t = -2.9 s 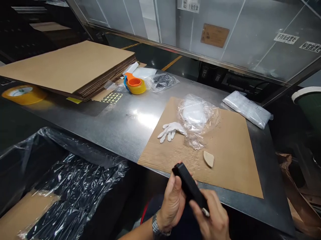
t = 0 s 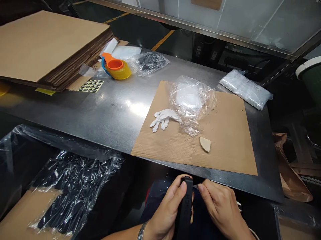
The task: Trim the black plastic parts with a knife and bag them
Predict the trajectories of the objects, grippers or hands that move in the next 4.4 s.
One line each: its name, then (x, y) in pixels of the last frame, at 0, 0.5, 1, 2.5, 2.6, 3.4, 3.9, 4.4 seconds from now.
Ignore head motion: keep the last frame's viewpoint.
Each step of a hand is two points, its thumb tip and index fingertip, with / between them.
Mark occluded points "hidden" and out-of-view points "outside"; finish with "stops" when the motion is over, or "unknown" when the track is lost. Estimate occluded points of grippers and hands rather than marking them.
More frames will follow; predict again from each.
black plastic housing: (185, 207) (185, 208) (185, 208) (184, 192) (182, 178) (184, 177) (186, 178) (178, 189)
silver utility knife: (216, 197) (217, 197) (214, 201) (203, 180) (206, 186) (209, 190) (210, 194) (207, 200)
left hand: (186, 180)/(192, 181) (186, 181)/(191, 181) (186, 181)/(192, 181) (179, 172)/(180, 167) (173, 166)/(172, 161) (172, 174)/(170, 165) (174, 175)/(175, 165) (177, 173)/(177, 159)
right hand: (201, 186)/(206, 201) (201, 187)/(207, 200) (200, 190)/(211, 207) (191, 180)/(193, 188) (189, 194)/(190, 181) (202, 186)/(194, 175) (206, 185)/(197, 175) (194, 216)/(190, 190)

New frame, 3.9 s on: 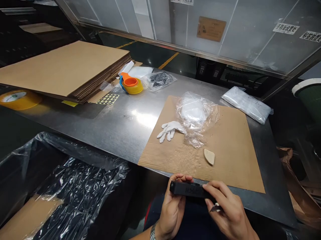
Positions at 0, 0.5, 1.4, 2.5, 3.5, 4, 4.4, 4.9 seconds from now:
black plastic housing: (192, 190) (184, 201) (188, 216) stops
silver utility knife: (216, 208) (213, 214) (219, 204) (219, 206) stops
left hand: (181, 187)/(181, 177) (184, 185)/(183, 171) (186, 197)/(192, 185) (186, 197)/(192, 186) stops
right hand: (211, 199)/(203, 187) (201, 229)/(196, 203) (204, 199)/(208, 212) (203, 200)/(208, 214) (206, 203)/(210, 219) stops

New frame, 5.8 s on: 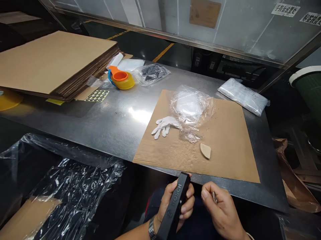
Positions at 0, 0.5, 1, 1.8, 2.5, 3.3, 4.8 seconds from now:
black plastic housing: (174, 207) (173, 205) (176, 206) (183, 191) (188, 160) (190, 156) (190, 156)
silver utility knife: (215, 197) (217, 180) (191, 210) (222, 158) (224, 147) stops
small clear plastic bag: hidden hidden hidden hidden hidden (189, 109) (196, 115)
left hand: (178, 181)/(191, 179) (178, 179)/(192, 179) (178, 181)/(188, 190) (179, 171)/(178, 164) (179, 161)/(178, 157) (181, 162)/(183, 155) (200, 108)/(198, 115)
right hand: (202, 191)/(205, 204) (207, 177)/(206, 180) (189, 200)/(181, 197) (218, 159)/(218, 154) (200, 148)/(194, 147) (187, 115)/(188, 113) (197, 114)/(201, 118)

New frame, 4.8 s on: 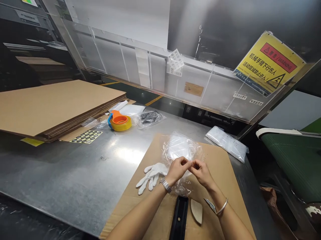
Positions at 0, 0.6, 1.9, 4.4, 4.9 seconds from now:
black plastic housing: (179, 219) (179, 219) outside hidden hidden
small clear plastic bag: (187, 167) (181, 183) (176, 226) hidden hidden
left hand: (191, 160)/(188, 166) (178, 178)/(184, 174) outside/(181, 239) unknown
right hand: (188, 165)/(191, 169) (182, 183)/(180, 187) outside outside/(165, 231) outside

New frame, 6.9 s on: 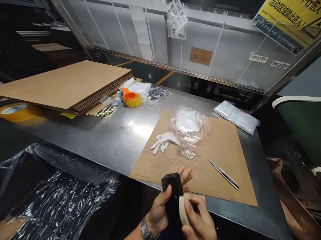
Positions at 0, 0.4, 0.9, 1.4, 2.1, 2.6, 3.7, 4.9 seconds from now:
black plastic housing: (173, 193) (181, 202) (181, 206) (177, 196) (170, 193) (181, 207) (185, 224) (157, 184)
beige wedge-shaped pad: (184, 211) (189, 188) (191, 185) (175, 213) (198, 192) (204, 165) stops
left hand: (171, 185)/(183, 169) (178, 185)/(191, 180) (174, 180)/(185, 173) (175, 171)/(187, 172) (169, 172)/(175, 169) (188, 202)/(189, 187) (183, 205)/(197, 206) (145, 171)/(153, 161)
right hand: (190, 230)/(187, 202) (192, 205)/(187, 187) (190, 200)/(181, 182) (179, 224)/(171, 204) (200, 201)/(195, 190) (199, 181)/(194, 173) (203, 197)/(203, 202) unknown

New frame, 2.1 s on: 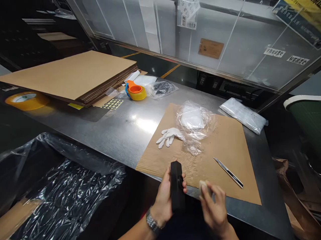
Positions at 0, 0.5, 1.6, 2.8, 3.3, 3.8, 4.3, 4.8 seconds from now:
black plastic housing: (177, 187) (189, 202) (192, 218) (165, 177) (163, 178) (161, 178) (159, 179) (154, 181)
silver utility knife: (229, 173) (229, 173) (229, 173) hidden hidden hidden (178, 214) (182, 204)
beige wedge-shaped pad: (204, 187) (210, 162) stops
left hand: (175, 166)/(182, 164) (196, 198)/(196, 183) (191, 199)/(203, 201) (153, 164)/(160, 155) (151, 164)/(157, 154) (146, 168)/(153, 155) (145, 170)/(148, 156) (137, 175)/(138, 159)
right hand: (206, 196)/(202, 186) (206, 178)/(201, 169) (211, 194)/(209, 198) unknown

